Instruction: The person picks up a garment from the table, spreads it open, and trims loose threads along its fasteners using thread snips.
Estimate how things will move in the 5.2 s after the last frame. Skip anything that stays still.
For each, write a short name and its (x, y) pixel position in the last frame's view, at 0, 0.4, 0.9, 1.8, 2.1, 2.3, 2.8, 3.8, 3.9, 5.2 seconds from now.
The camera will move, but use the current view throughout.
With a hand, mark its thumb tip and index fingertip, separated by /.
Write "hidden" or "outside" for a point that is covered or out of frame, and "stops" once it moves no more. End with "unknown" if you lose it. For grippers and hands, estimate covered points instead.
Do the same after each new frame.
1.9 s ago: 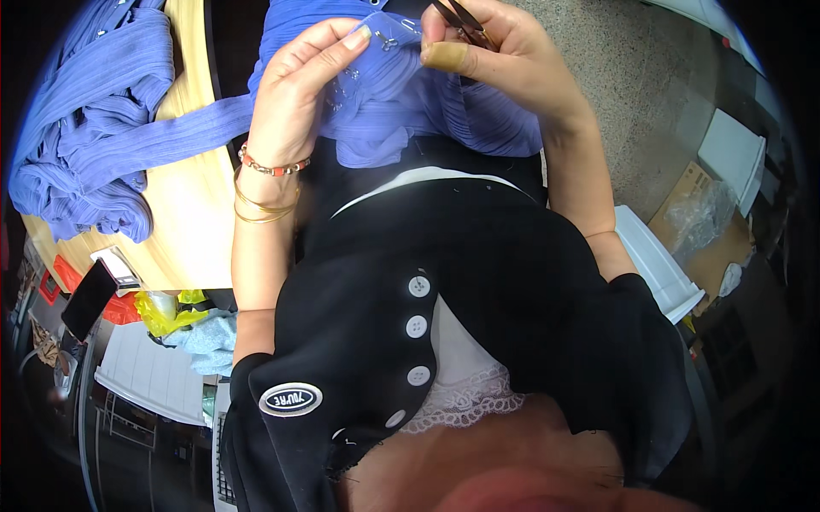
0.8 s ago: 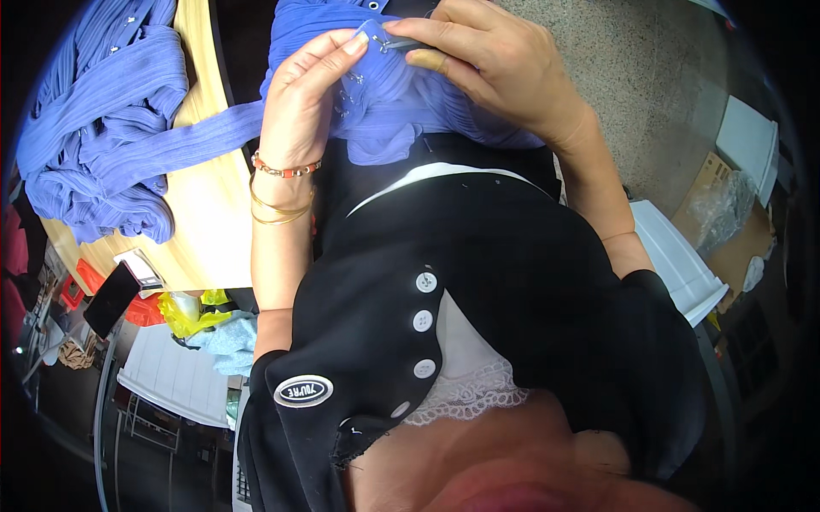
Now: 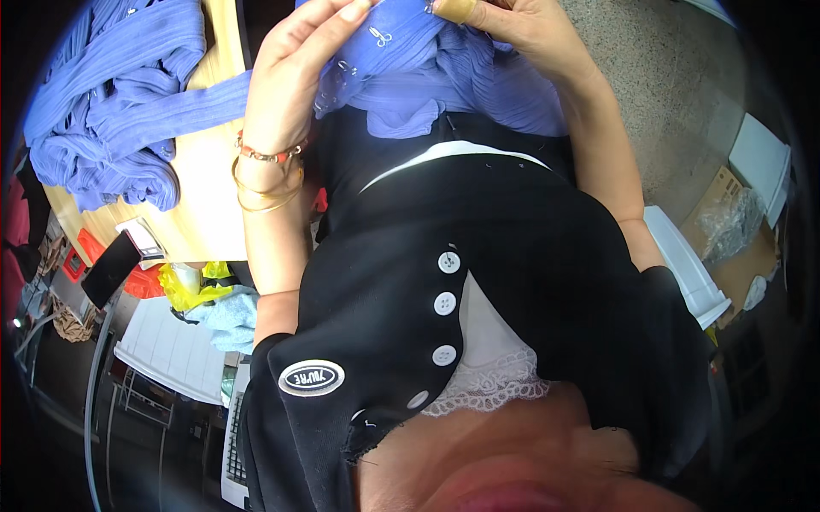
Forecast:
blue ribbed garment with metal hooks: (413, 67) (418, 66) (413, 70) (416, 80) (416, 81) (416, 83) (411, 77) (413, 72) (413, 72) (422, 65)
dark metal thread snips: hidden hidden (449, 23) (436, 42) (436, 44) (436, 43) (437, 30) (436, 28) (436, 27) hidden
left hand: (342, 7)/outside (342, 28)/outside (343, 25)/outside (366, 30)/outside (368, 36)/outside (371, 37)/outside (354, 22)/outside stops
right hand: (431, 7)/(437, 5) (437, 11)/outside (429, 44)/outside (434, 61)/(399, 22) (437, 61)/(403, 29) (436, 60)/(403, 28) (437, 48)/(412, 12) (434, 42)/(417, 3) (435, 43)/(417, 3) (497, 3)/outside

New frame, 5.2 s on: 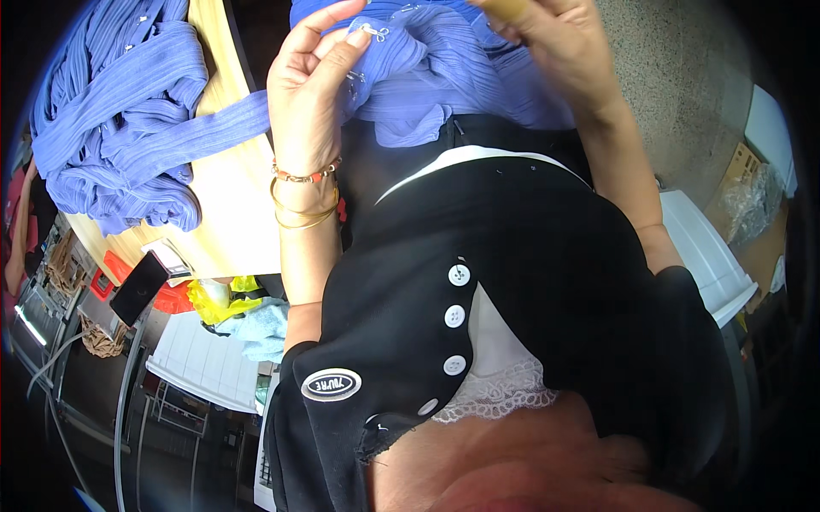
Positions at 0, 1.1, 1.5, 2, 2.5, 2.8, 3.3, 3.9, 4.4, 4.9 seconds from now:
blue ribbed garment with metal hooks: (423, 70) (420, 80) (429, 75) (422, 78) (415, 79) (414, 77) (413, 79) stops
dark metal thread snips: hidden (465, 12) (462, 18) (460, 25) (451, 35) (452, 36) (422, 27) (388, 38) (414, 30) (418, 34)
left hand: (349, 38)/(345, 5) (351, 30)/outside (349, 42)/(363, 17) (363, 48)/(344, 22) (375, 62)/(353, 45) (370, 57)/(357, 49) (360, 54)/(351, 56) (361, 57)/(353, 57) (292, 65)/(290, 65) (363, 87)/(341, 79)
right hand: outside (415, 34)/(412, 33) outside (420, 40)/(412, 8) (438, 49)/(435, 25) (440, 48)/(438, 24) (414, 46)/(404, 13) (397, 54)/(381, 29) (411, 40)/(397, 11) (413, 45)/(399, 12)

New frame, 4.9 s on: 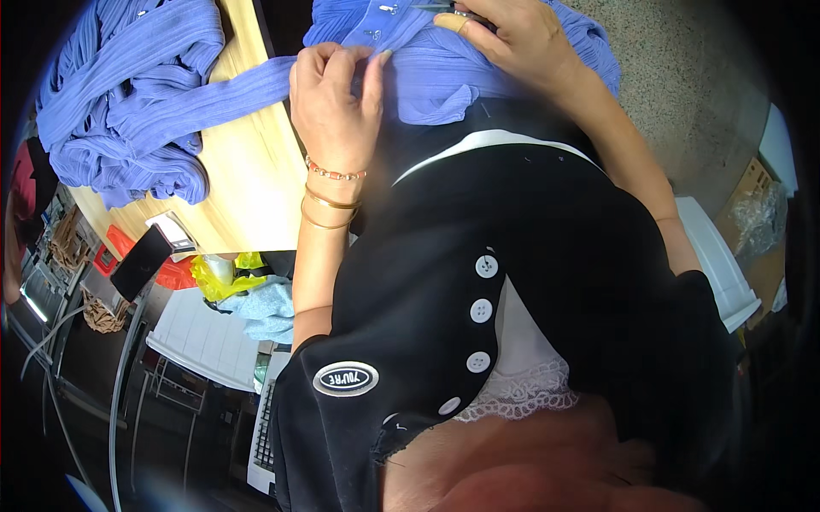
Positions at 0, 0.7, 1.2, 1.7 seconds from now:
dark metal thread snips: (448, 9) (431, 44) (432, 40) (424, 40)
left hand: (386, 60)/(364, 50) (358, 58)/(352, 59) (388, 53)/(373, 49) (382, 51)/(374, 54)
right hand: (443, 20)/outside (425, 57)/(415, 30) (430, 53)/(417, 25) (424, 53)/(410, 26)

